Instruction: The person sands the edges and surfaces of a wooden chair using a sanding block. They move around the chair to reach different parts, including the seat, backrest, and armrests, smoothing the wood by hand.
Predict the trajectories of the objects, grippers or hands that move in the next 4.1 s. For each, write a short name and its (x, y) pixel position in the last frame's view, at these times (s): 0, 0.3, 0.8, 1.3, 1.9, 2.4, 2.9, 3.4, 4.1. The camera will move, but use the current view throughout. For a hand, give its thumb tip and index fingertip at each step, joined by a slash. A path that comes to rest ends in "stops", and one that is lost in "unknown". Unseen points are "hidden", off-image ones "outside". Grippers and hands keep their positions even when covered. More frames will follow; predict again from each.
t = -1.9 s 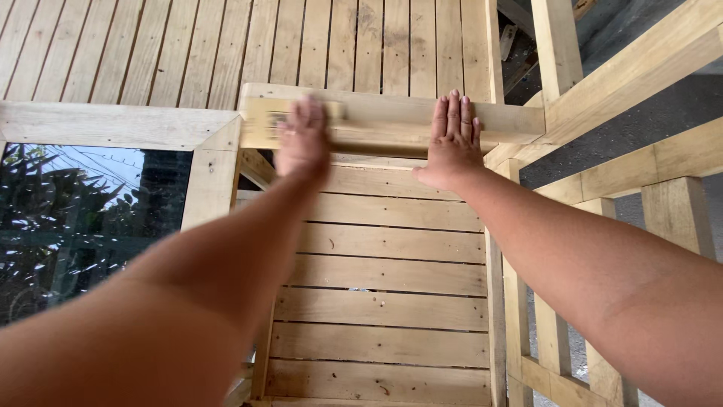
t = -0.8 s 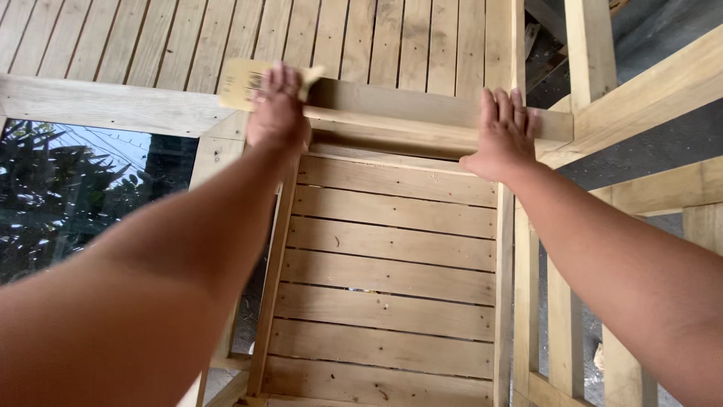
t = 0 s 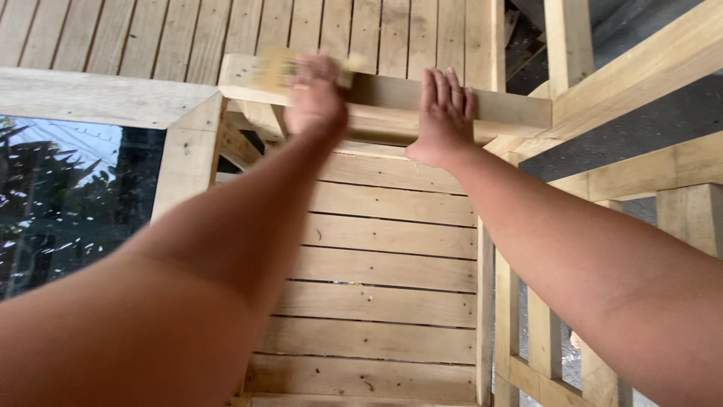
sandpaper sheet, black with tan backing: (296, 72) (297, 65) (355, 88) (353, 100) (272, 95) (269, 82) (219, 86) (322, 79) (463, 111)
left hand: (327, 99)/(331, 65) (323, 91)/(337, 57) (382, 121)/(399, 79) (371, 130)/(394, 88) (299, 121)/(304, 78) (295, 99)/(307, 60) (238, 100)/(231, 63) (323, 105)/(359, 71) (451, 118)/(449, 121)
right hand: (423, 152)/(434, 65) (422, 147)/(431, 63) (411, 154)/(424, 74) (416, 154)/(431, 74) (419, 150)/(430, 73) (416, 150)/(432, 73) (423, 159)/(436, 80) (426, 159)/(436, 77) (456, 138)/(478, 68)

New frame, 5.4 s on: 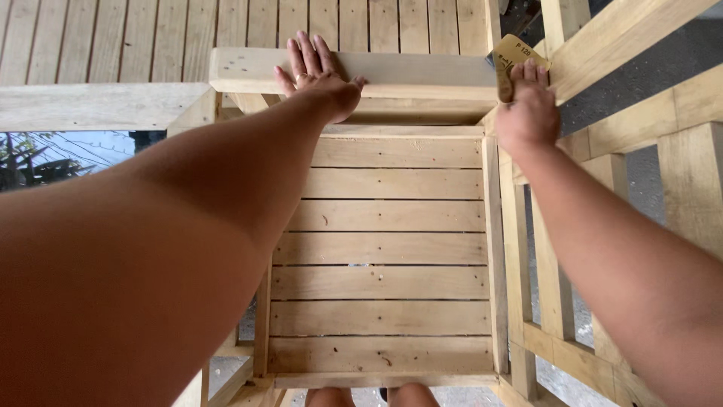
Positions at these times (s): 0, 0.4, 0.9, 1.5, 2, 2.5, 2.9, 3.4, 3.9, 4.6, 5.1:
sandpaper sheet, black with tan backing: (516, 62) (507, 70) (508, 87) (507, 61) (525, 45) (503, 54) (504, 55) (502, 53) (488, 43) (230, 57) (281, 144)
left hand: (365, 75)/(315, 32) (377, 78)/(318, 32) (380, 74)/(323, 27) (384, 72)/(326, 25) (379, 71)/(319, 23) (355, 69)/(313, 33) (352, 66)/(310, 28) (351, 66)/(309, 29) (355, 66)/(310, 29) (192, 176)/(187, 144) (208, 232)/(192, 202)
right hand: (516, 95)/(520, 61) (494, 92)/(513, 62) (522, 99)/(521, 62) (533, 79)/(529, 49) (535, 53)/(518, 67) (524, 56)/(519, 39) (505, 50)/(491, 54) (520, 48)/(497, 59) (513, 45)/(500, 45) (269, 62)/(271, 64) (300, 162)/(311, 152)

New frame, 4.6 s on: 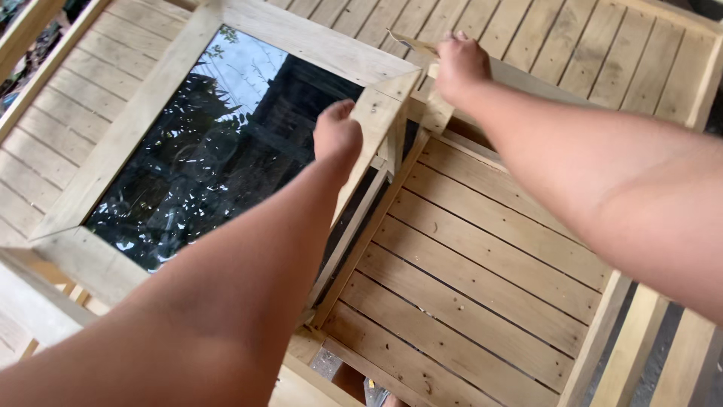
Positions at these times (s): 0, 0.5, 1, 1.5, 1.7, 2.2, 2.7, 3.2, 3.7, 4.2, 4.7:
sandpaper sheet, black with tan backing: (420, 46) (428, 139) (410, 178) (342, 278) (365, 333) (387, 351) (374, 342) (362, 333) (350, 324) (351, 324) (343, 310)
left hand: (346, 130)/(352, 102) (343, 182)/(339, 151) (350, 203)/(342, 184) (323, 263)/(337, 258) (338, 302)/(357, 283) (365, 388)/(318, 349) (362, 388)/(315, 350) (352, 376)/(308, 342) (356, 381)/(314, 343) (349, 386)/(302, 349) (348, 386)/(301, 352)
right hand: (451, 64)/(449, 67) (437, 162)/(449, 158) (407, 190)/(407, 179) (339, 321)/(337, 302) (342, 396)/(339, 366) (390, 357)/(376, 338) (358, 323)/(342, 299) (336, 339)/(316, 322) (343, 359)/(319, 346) (331, 362)/(309, 343) (350, 335)/(324, 325)

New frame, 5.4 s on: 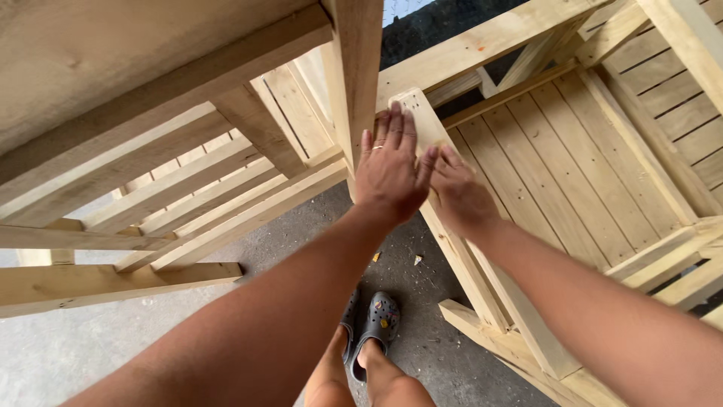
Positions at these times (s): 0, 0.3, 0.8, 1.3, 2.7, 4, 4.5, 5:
sandpaper sheet, black with tan backing: hidden hidden hidden hidden hidden (484, 178) (476, 131) (469, 132)
left hand: (433, 144)/(402, 106) (434, 147)/(405, 111) (436, 132)/(402, 99) (432, 136)/(397, 102) (436, 145)/(401, 109) (430, 144)/(404, 102) (446, 154)/(425, 110) (441, 163)/(423, 122)
right hand: (427, 183)/(417, 156) (414, 128)/(404, 105) (401, 145)/(401, 121) (412, 137)/(405, 120) (407, 123)/(409, 112) (480, 194)/(486, 210) (443, 164)/(445, 137) (434, 160)/(428, 132)

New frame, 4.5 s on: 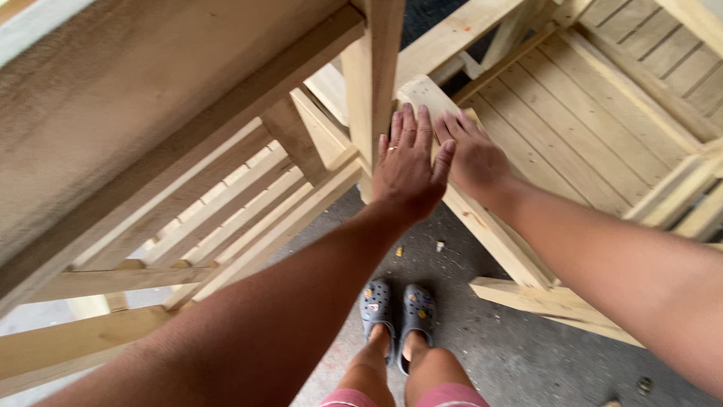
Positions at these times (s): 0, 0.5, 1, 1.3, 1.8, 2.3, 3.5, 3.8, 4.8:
sandpaper sheet, black with tan backing: (469, 118) (463, 120) (451, 108) (452, 191) (504, 220) (477, 185) (424, 148) (493, 195) outside
left hand: (450, 143)/(420, 106) (447, 153)/(420, 117) (441, 152)/(409, 119) (426, 150)/(393, 120) (440, 163)/(404, 145) (453, 193)/(447, 193) (455, 166)/(450, 173) (515, 203)/(498, 202) outside/(678, 63)
right hand: (443, 155)/(440, 128) (434, 152)/(424, 126) (433, 146)/(421, 120) (452, 185)/(439, 169) (511, 220)/(496, 204) (526, 173)/(489, 147) (521, 140)/(516, 147) (527, 142)/(518, 146) outside

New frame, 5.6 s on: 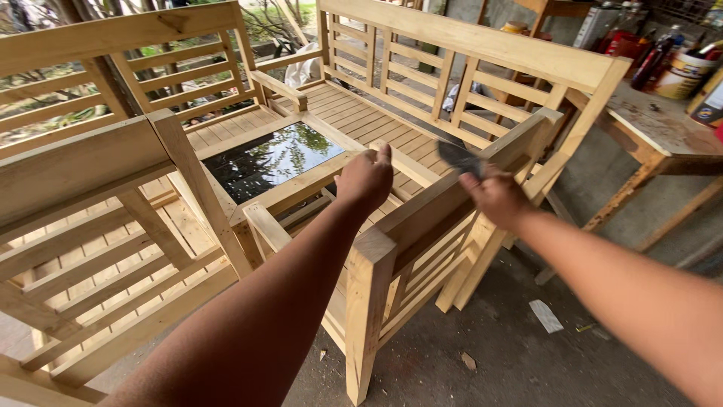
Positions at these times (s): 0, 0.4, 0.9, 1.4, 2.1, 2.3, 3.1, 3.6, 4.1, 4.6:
sandpaper sheet, black with tan backing: (462, 161) (524, 149) (500, 102) (489, 103) (470, 123) (470, 123) (482, 126) (476, 156) (473, 116) (472, 93)
left hand: (386, 146)/(385, 165) (445, 148)/(421, 142) (479, 126)/(455, 113) (492, 108)/(461, 97) (492, 124)/(463, 100) (492, 139)/(465, 111) (473, 134)/(451, 107) (473, 143)/(454, 110) (475, 138)/(450, 116) (466, 145)/(449, 111)
right hand: (464, 172)/(471, 171) (522, 146)/(527, 165) (502, 106)/(501, 118) (495, 114)/(482, 123) (468, 125)/(455, 135) (468, 129)/(457, 142) (478, 133)/(476, 148) (472, 155)/(471, 170) (479, 126)/(470, 144) (480, 101)/(470, 115)

